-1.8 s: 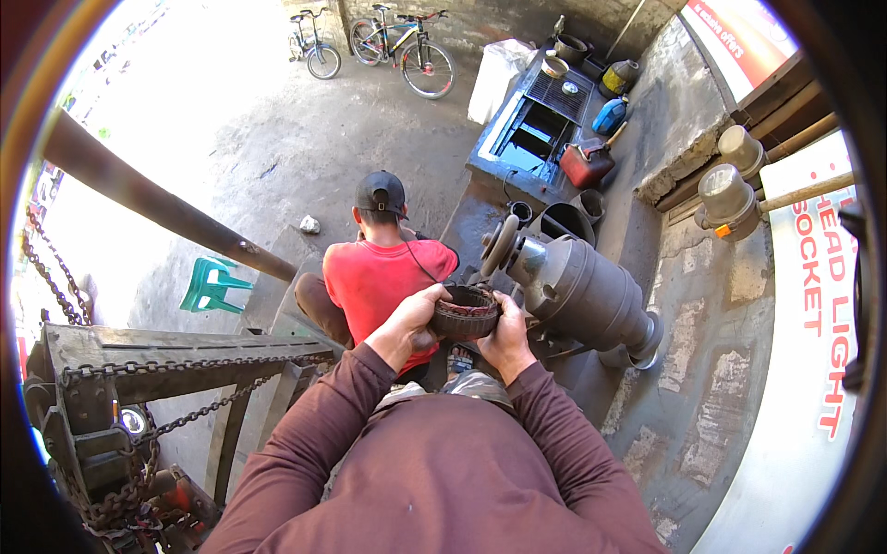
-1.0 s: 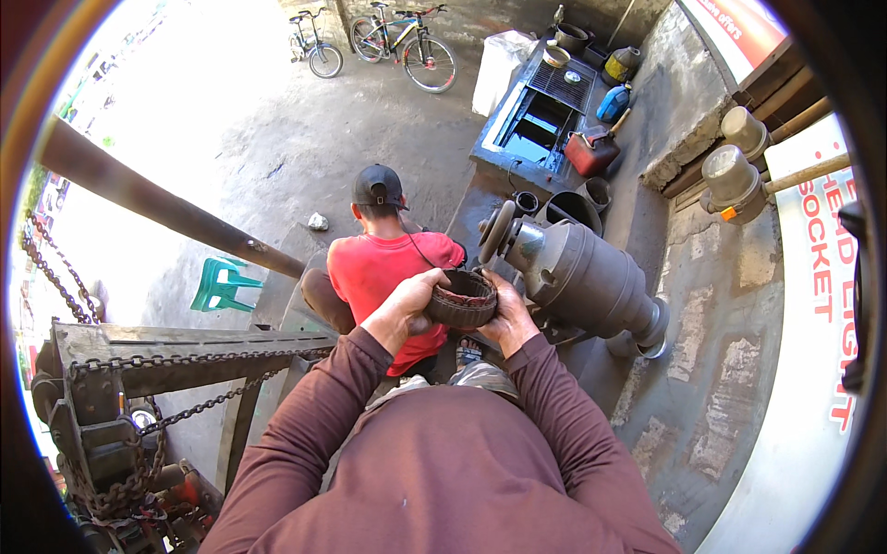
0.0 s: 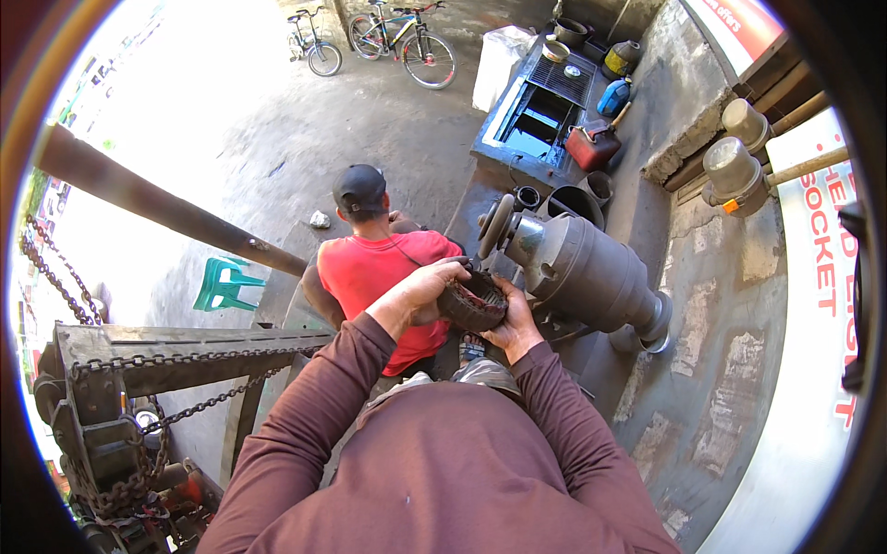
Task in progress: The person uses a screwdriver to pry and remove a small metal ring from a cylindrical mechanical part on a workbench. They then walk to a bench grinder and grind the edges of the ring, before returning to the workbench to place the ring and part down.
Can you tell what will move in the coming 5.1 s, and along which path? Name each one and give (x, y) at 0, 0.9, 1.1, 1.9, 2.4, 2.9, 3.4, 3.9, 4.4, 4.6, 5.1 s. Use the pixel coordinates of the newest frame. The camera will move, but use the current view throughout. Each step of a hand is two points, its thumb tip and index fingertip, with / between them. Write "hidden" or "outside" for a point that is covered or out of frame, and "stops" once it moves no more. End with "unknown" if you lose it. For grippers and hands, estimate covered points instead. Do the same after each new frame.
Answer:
left hand: (466, 272)/(475, 269) (458, 265)/(471, 261) (462, 262)/(473, 262) (460, 264)/(474, 266) (460, 263)/(479, 268) (459, 251)/(476, 260) (462, 248)/(473, 258) (462, 245)/(473, 255) (465, 285)/(478, 283) (467, 283)/(480, 272) (480, 275)/(487, 273)
right hand: (494, 274)/(471, 274) (493, 273)/(472, 271) (498, 272)/(473, 271) (500, 286)/(475, 282) (500, 291)/(477, 286) (500, 285)/(474, 277) (504, 282)/(476, 275) (506, 277)/(481, 271) (506, 287)/(490, 280) (497, 294)/(493, 281) (481, 300)/(493, 279)

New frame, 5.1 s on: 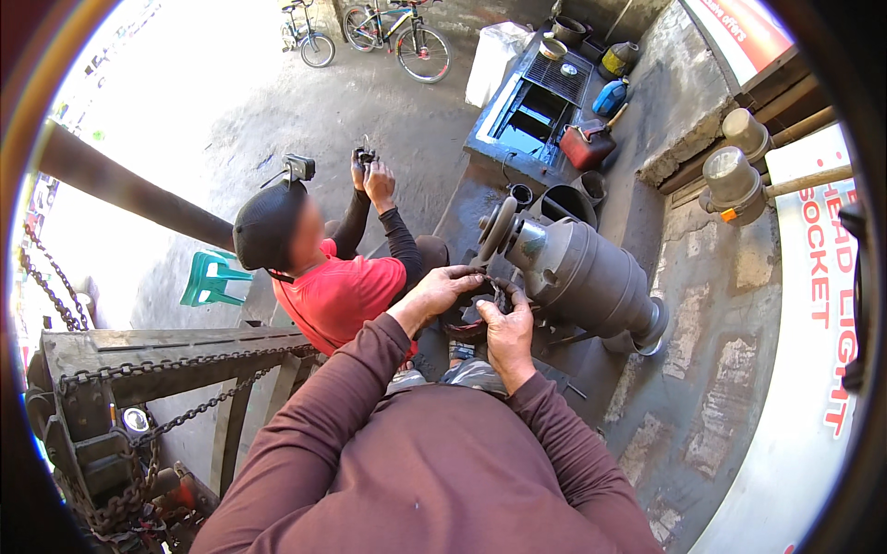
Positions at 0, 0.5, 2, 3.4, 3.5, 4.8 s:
left hand: (478, 277)/(484, 274) (480, 268)/(484, 269) (482, 265)/(481, 268) (479, 271)/(481, 273) (478, 273)/(480, 274) (445, 286)/(466, 272)
right hand: (479, 303)/(491, 281) (481, 293)/(490, 277) (487, 289)/(492, 269) (487, 292)/(490, 273) (487, 293)/(489, 274) (493, 272)/(475, 269)

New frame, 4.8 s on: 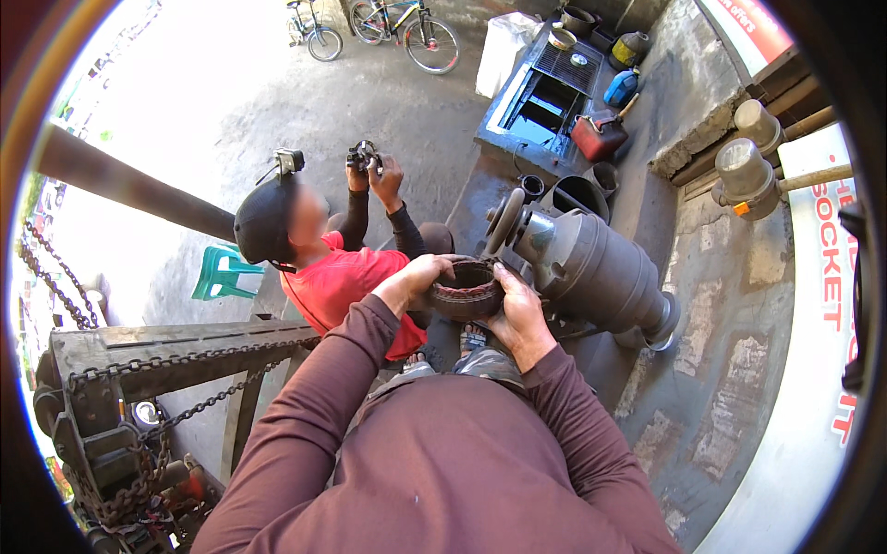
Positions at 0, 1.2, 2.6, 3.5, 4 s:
ribbed metal stator ring with copper windings: (466, 289) (460, 306) (454, 254) (455, 268) (452, 263)
left hand: (453, 279)/(475, 264) (446, 274)/(456, 280) (461, 208)/(458, 212) (435, 228)/(433, 233) (429, 225)/(434, 233)
right hand: (501, 265)/(483, 262) (496, 284)/(488, 285) (485, 256)/(480, 257) (494, 264)/(488, 260) (489, 254)/(485, 252)

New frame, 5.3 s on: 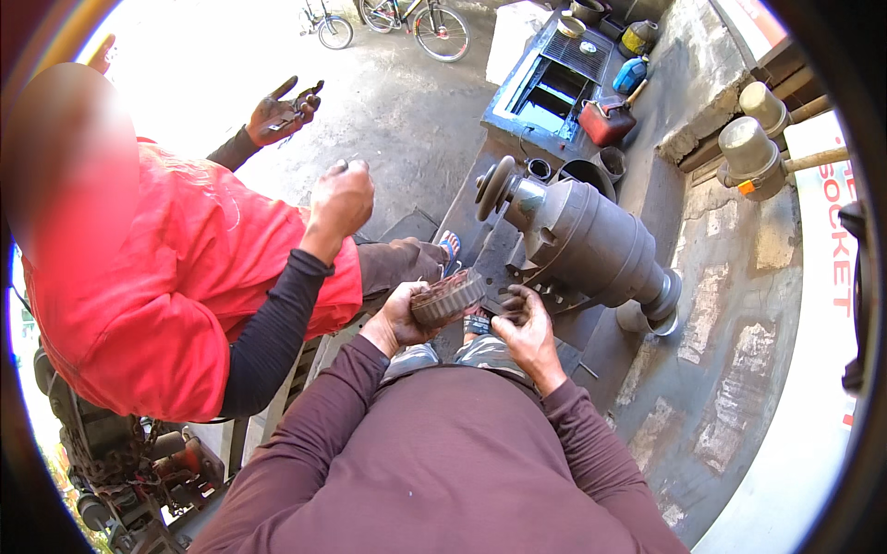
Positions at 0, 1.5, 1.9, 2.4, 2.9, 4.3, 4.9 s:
ribbed metal stator ring with copper windings: (448, 299) (488, 261) (486, 258) (484, 267) (484, 261) (479, 266) (481, 258)
left hand: (433, 291)/(462, 287) (471, 221)/(483, 227) (468, 221)/(480, 227) (465, 229)/(475, 234) (460, 229)/(475, 230) (472, 231)/(478, 231) (480, 224)/(487, 227)
right hand: (487, 318)/(498, 289) (486, 279)/(510, 270) (484, 278)/(508, 269) (482, 287)/(508, 272) (498, 269)/(503, 263) (480, 290)/(505, 267) (477, 283)/(506, 261)

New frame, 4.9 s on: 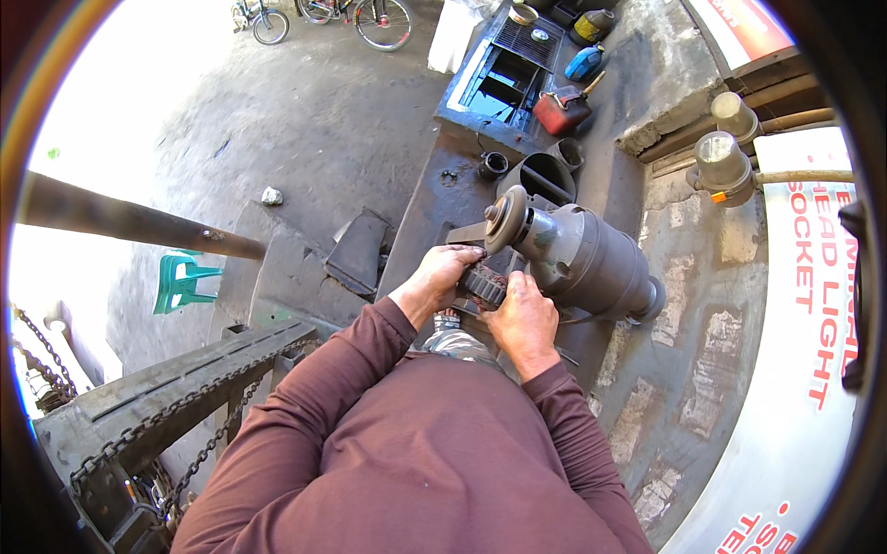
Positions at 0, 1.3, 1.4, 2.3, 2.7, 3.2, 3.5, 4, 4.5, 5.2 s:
ribbed metal stator ring with copper windings: (484, 284) (481, 287) (481, 287) (477, 286) (473, 282) (473, 283) (464, 306) (435, 349) (362, 456) outside
left hand: (478, 248)/(484, 251) (475, 257)/(476, 257) (475, 258)/(476, 256) (478, 261)/(476, 259) (477, 260)/(470, 259) (473, 264)/(470, 253) (444, 334)/(424, 249) (408, 347)/(399, 320) (351, 472)/(347, 463) outside
right hand: (484, 310)/(511, 286) (472, 305)/(493, 293) (472, 306)/(493, 292) (479, 305)/(495, 282) (478, 304)/(492, 281) (476, 304)/(492, 281) (465, 328)/(489, 306) (450, 375)/(458, 340) (549, 266)/(538, 279) (330, 445)/(332, 438)

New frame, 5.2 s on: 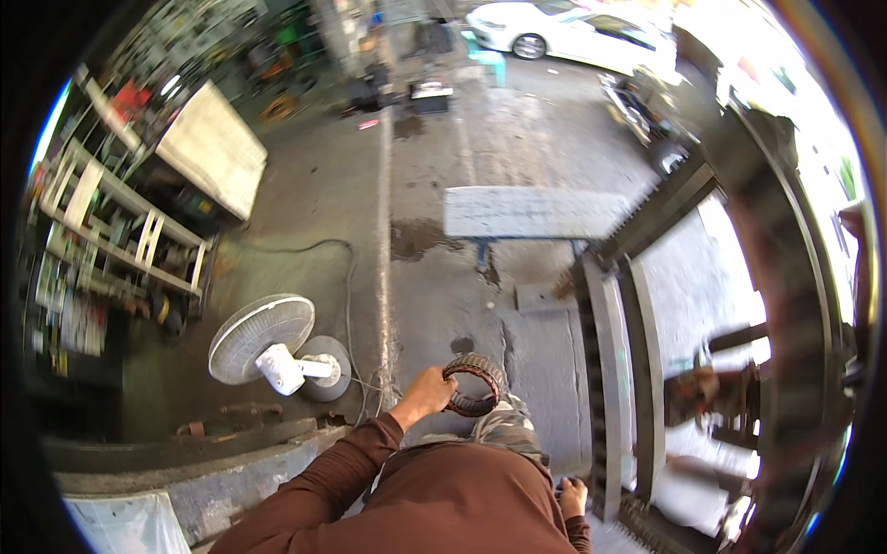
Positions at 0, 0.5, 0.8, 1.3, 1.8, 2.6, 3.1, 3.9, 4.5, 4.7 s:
ribbed metal stator ring with copper windings: (473, 385) (337, 288) (283, 249) (259, 137) (242, 81) (185, 83) (176, 95) stops
left hand: (455, 380)/(450, 382) (326, 297)/(329, 309) (279, 254)/(285, 259) (251, 143)/(257, 148) (238, 84)/(243, 86) (187, 81)/(198, 82) (180, 87)/(181, 96) (186, 93)/(186, 99) stops
right hand: (560, 482)/(558, 484) (509, 262)/(511, 262) (408, 152)/(414, 154) (413, 149)/(418, 151) (288, 54)/(295, 55) (183, 80)/(177, 87) (171, 98)/(167, 106) (179, 91)/(172, 107) (175, 95)/(173, 109) (175, 99)/(173, 112)

